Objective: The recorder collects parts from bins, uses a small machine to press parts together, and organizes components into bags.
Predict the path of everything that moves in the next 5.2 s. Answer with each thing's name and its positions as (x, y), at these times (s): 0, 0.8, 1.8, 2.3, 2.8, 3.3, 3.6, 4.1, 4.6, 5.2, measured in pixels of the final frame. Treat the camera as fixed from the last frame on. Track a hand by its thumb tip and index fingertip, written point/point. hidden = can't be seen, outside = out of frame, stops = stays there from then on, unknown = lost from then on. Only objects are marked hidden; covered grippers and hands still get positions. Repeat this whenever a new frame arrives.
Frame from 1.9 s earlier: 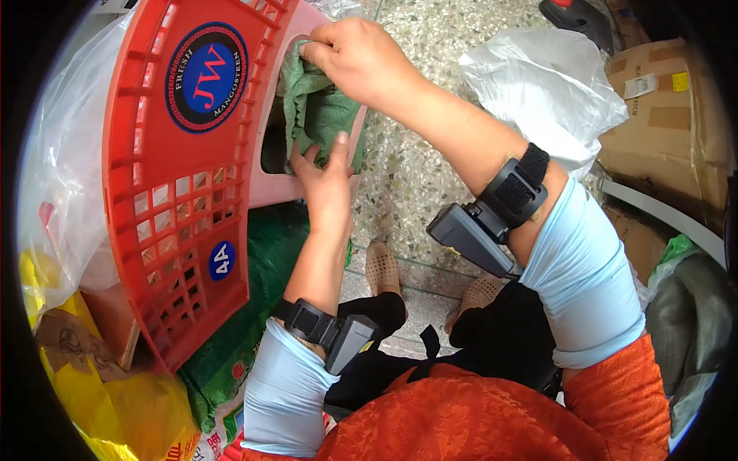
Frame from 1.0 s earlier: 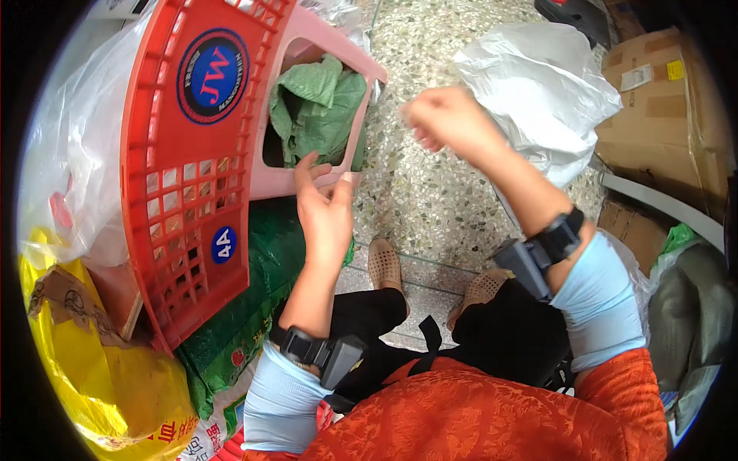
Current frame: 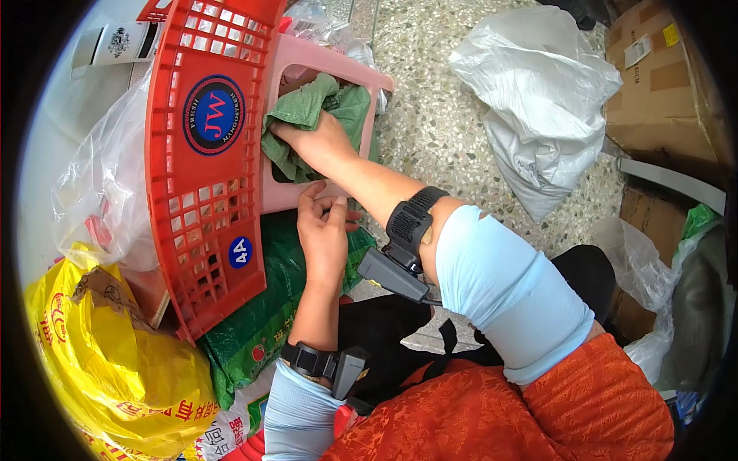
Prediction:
green woven sack: (317, 121) (341, 123) (345, 143) (338, 140) (340, 143) (337, 139) (338, 141) (335, 142) (338, 142) (353, 133)
left hand: (339, 197)/(323, 183) (344, 184)/(322, 141) (440, 246)/(442, 237) (353, 235)/(352, 198) (344, 234)/(350, 207) (354, 239)/(362, 222) (356, 241)/(369, 228) (352, 238)/(364, 226) (367, 231)/(371, 214) (379, 237)/(383, 227)
right hand: (274, 133)/(282, 119) (405, 106)/(415, 121) (345, 160)/(354, 155) (331, 130)/(335, 126) (333, 145)/(336, 143) (340, 142)/(342, 141) (340, 148)/(342, 148) (343, 149)/(344, 150) (352, 151)/(351, 154) (402, 135)/(397, 136)

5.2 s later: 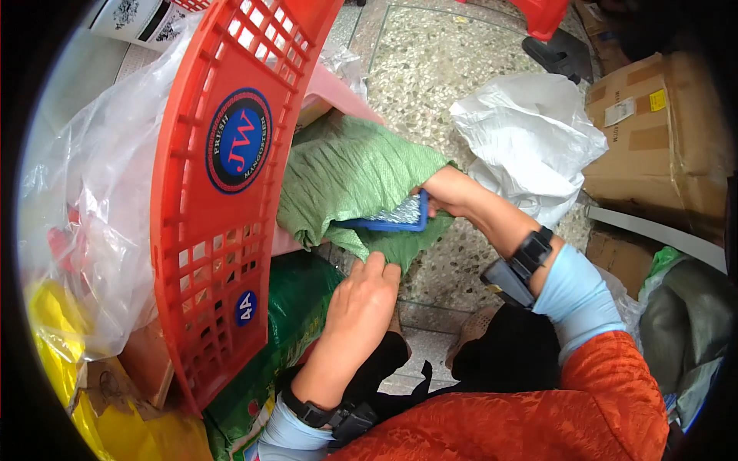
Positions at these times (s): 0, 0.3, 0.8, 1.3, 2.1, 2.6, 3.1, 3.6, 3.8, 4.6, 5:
green woven sack: (355, 182) (336, 179) (325, 165) (332, 169) (332, 169) hidden hidden hidden hidden hidden hidden
small blue plastic tray: (390, 212) (436, 204) (534, 218) (561, 261) hidden hidden hidden hidden hidden hidden hidden
left hand: (379, 290)/(383, 281) (381, 272)/(382, 267) (316, 154)/(318, 144) (385, 206)/(350, 171) unknown
right hand: (399, 187)/(392, 187) (471, 204)/(456, 193) (558, 240)/(550, 222) (584, 294)/(576, 278) unknown

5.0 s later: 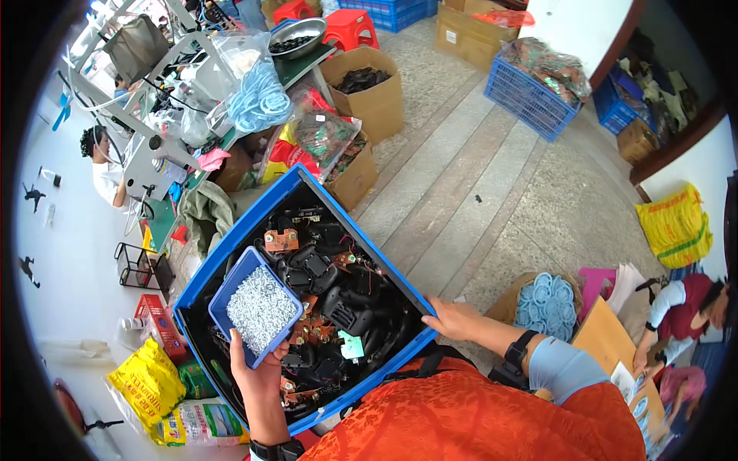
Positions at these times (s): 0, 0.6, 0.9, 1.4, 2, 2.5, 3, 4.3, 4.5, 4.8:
small blue plastic tray: (256, 307) (295, 244) (319, 191) (373, 93) (305, 9) (256, 3) (242, 14) (201, 43) stops
left hand: (229, 331)/(254, 316) (272, 266)/(295, 257) (300, 209)/(317, 204) (355, 100)/(372, 105) (289, 17)/(299, 20) (235, 9)/(251, 12) (222, 23)/(236, 26) (194, 65)/(190, 72) stops
right hand: (425, 320)/(432, 298) (420, 287)/(420, 270) (501, 223)/(503, 223) (467, 98)/(463, 105) outside/(304, 1) outside (260, 2)/outside (211, 40)/(208, 35) (211, 41)/(206, 39) (209, 42)/(204, 41)

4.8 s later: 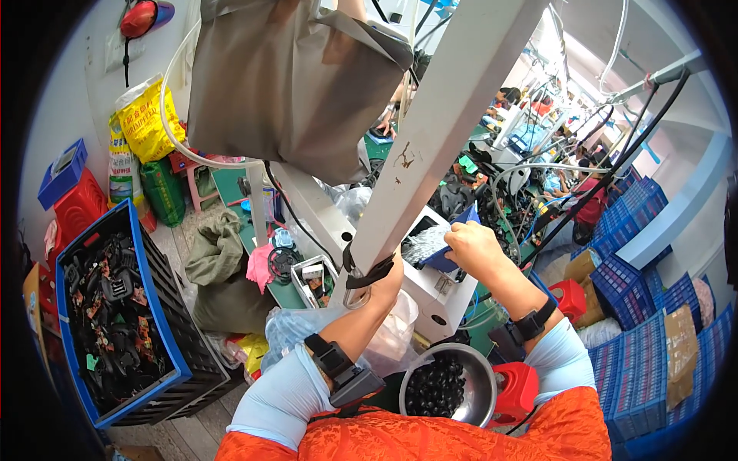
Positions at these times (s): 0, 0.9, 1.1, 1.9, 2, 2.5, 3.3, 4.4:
small blue plastic tray: (450, 240) (454, 202) (453, 198) (505, 301) (512, 316) (464, 395) (129, 456) hidden
clear plastic machine lid: hidden hidden hidden (419, 200) (425, 200) (447, 258) hidden hidden
left hand: (397, 237)/(383, 224) (400, 236)/(384, 224) (399, 234)/(380, 221) (390, 216)/(368, 213) (390, 214)/(372, 209) (400, 369)/(410, 354) unknown
right hand: (453, 256)/(455, 247) (434, 236)/(434, 234) (437, 237)/(440, 237) (505, 334)/(517, 333) (510, 348)/(522, 347) (489, 411)/(497, 402) outside/(140, 458) unknown

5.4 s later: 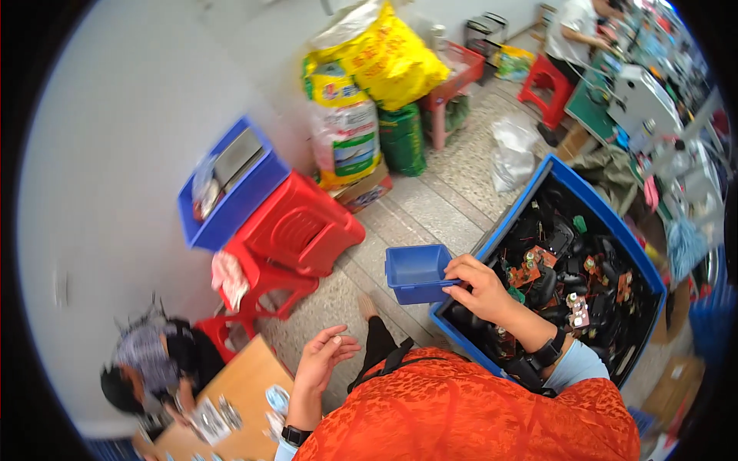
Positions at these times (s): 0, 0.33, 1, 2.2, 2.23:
small blue plastic tray: (420, 273) (438, 204) (475, 150) hidden hidden
left hand: (338, 338)/(344, 327) (322, 215)/(331, 212) (366, 148)/(369, 150) (373, 198)/(367, 195) (376, 198)/(371, 194)
right hand: (447, 289)/(451, 280) (445, 227)/(448, 219) (480, 150)/(488, 156) (433, 127)/(433, 128) (435, 126)/(435, 128)

